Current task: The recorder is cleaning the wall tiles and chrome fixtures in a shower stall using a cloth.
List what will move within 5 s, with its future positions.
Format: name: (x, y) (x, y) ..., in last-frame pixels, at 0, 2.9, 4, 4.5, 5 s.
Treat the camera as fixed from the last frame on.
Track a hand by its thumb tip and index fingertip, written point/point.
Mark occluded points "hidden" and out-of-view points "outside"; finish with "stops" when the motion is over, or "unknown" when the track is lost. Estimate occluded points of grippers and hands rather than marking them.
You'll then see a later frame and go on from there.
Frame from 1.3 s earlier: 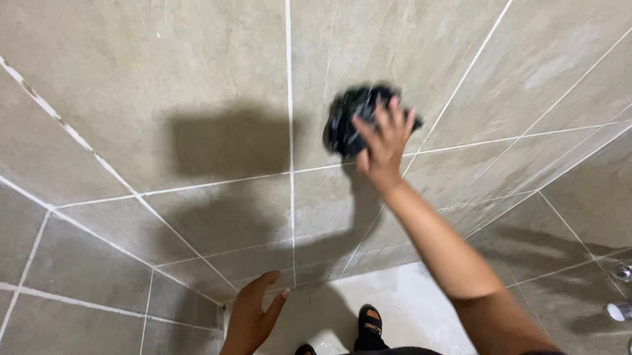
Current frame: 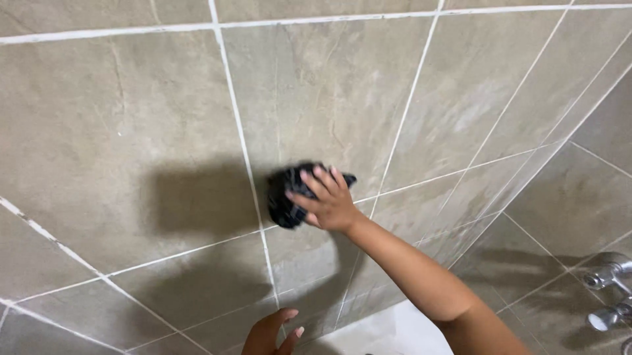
black checked cloth: (299, 193) outside outside (500, 56) (465, 167)
right hand: (306, 209)/(290, 192) (427, 25)/outside (544, 21)/outside (499, 82)/(508, 59) (451, 182)/(470, 165)

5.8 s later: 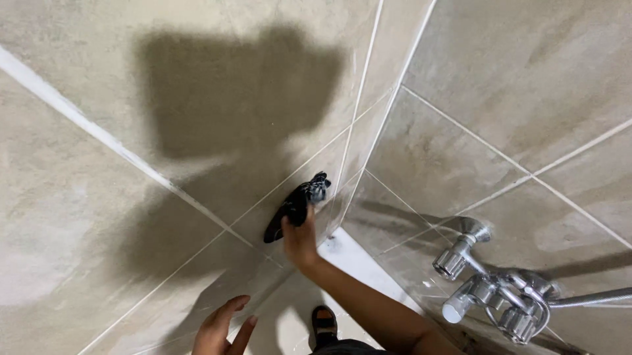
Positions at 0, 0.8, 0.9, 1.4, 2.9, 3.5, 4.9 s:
black checked cloth: (297, 204) (286, 205) (311, 173) (267, 201) (291, 217) (246, 241) (285, 152)
left hand: (253, 318)/(246, 301) (237, 340)/(229, 320) (234, 343)/(224, 323) (221, 347)/(211, 326) outside/(198, 336) outside/(168, 353) outside
right hand: (295, 210)/(311, 191) (285, 207)/(299, 193) (316, 171)/(327, 164) (267, 211)/(279, 184) (294, 212)/(304, 204) (244, 248)/(272, 224) (258, 173)/(291, 150)

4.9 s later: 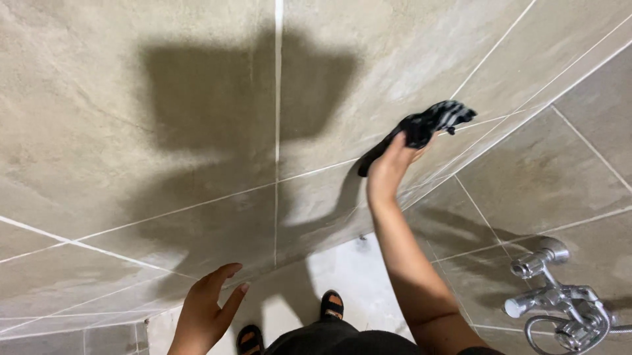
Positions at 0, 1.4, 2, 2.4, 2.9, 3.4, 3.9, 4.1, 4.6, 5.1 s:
black checked cloth: (419, 129) (348, 115) (331, 109) (235, 195) outside (428, 207) outside (548, 310) outside (524, 333)
left hand: (245, 286)/(237, 268) (249, 291)/(244, 272) (218, 303)/(210, 284) (216, 290)/(209, 269) (238, 273)/(235, 251) (288, 272)/(292, 253) (411, 305)/(407, 286) (450, 326)/(442, 306) (469, 338)/(456, 316) (520, 346)/(519, 330)
right hand: (392, 139)/(420, 130) (327, 155)/(352, 111) (316, 151)/(327, 113) (245, 200)/(210, 205) outside (424, 225)/(435, 211) outside/(592, 352) (538, 312)/(565, 306) (539, 350)/(545, 348) (542, 318)/(529, 319)

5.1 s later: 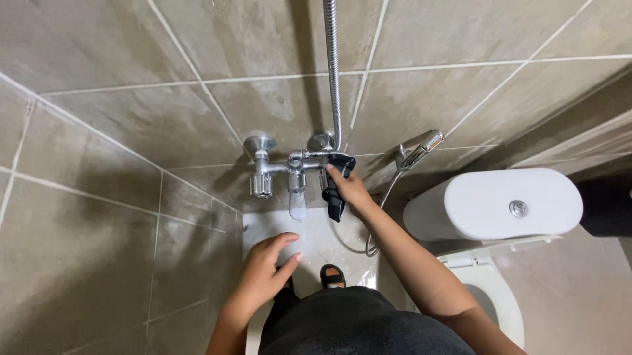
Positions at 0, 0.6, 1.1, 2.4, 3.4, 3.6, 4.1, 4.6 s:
black checked cloth: (337, 185) (351, 196) (328, 195) (318, 187) (332, 193) (312, 184) (326, 186) (325, 192)
left hand: (299, 256)/(295, 238) (253, 254)/(252, 234) (249, 254)/(250, 235) (230, 254)/(228, 235) (218, 261)/(213, 244) (227, 259)/(223, 241) (240, 258)/(237, 239) (230, 272)/(228, 253)
right hand: (331, 166)/(333, 168) (350, 176)/(343, 192) (339, 179)/(338, 175) (314, 182)/(322, 168) (332, 183)/(339, 168) (308, 191)/(308, 170) (312, 174)/(310, 165) (330, 182)/(339, 169)

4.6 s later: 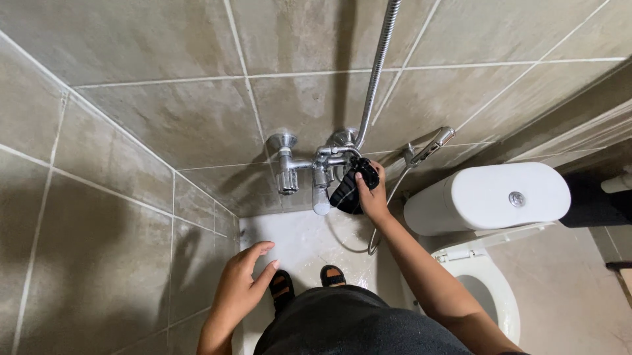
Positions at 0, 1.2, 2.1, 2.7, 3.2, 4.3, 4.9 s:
black checked cloth: (353, 185) (349, 179) (370, 180) (332, 160) (350, 148) (315, 167) (331, 165)
left hand: (276, 263)/(271, 244) (286, 249)/(280, 230) (270, 245)/(266, 225) (259, 250)/(254, 232) (260, 251)/(255, 233) (264, 251)/(258, 233) (248, 254)/(241, 237)
right hand: (358, 175)/(366, 162) (341, 180)/(365, 147) (361, 161)/(376, 151) (321, 134)/(338, 147) (350, 130)/(349, 129) (311, 169)/(309, 151) (331, 161)/(312, 146)

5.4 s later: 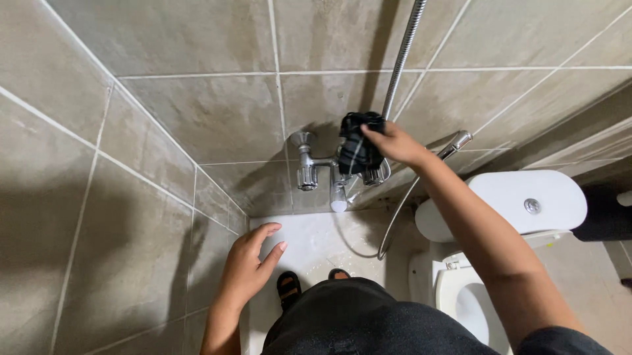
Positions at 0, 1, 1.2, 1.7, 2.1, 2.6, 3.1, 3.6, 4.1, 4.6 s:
black checked cloth: (358, 144) (378, 163) (352, 172) (340, 196) (370, 207) (330, 211) (331, 220) (333, 217) (354, 214) (344, 198)
left hand: (285, 244)/(279, 227) (273, 261)/(264, 242) (279, 260)/(270, 242) (284, 259)/(278, 240) (269, 263)/(262, 244) (274, 264)/(269, 246) (281, 265)/(277, 247) (282, 263)/(277, 246) (281, 262)/(277, 245) (279, 257)/(275, 239)
right hand: (365, 131)/(361, 131) (381, 158)/(371, 137) (364, 182)/(357, 151) (348, 188)/(343, 172) (377, 211)/(378, 193) (337, 222)/(335, 194) (335, 192)/(333, 195) (342, 186)/(335, 189) (353, 215)/(365, 194) (354, 196)/(332, 177)

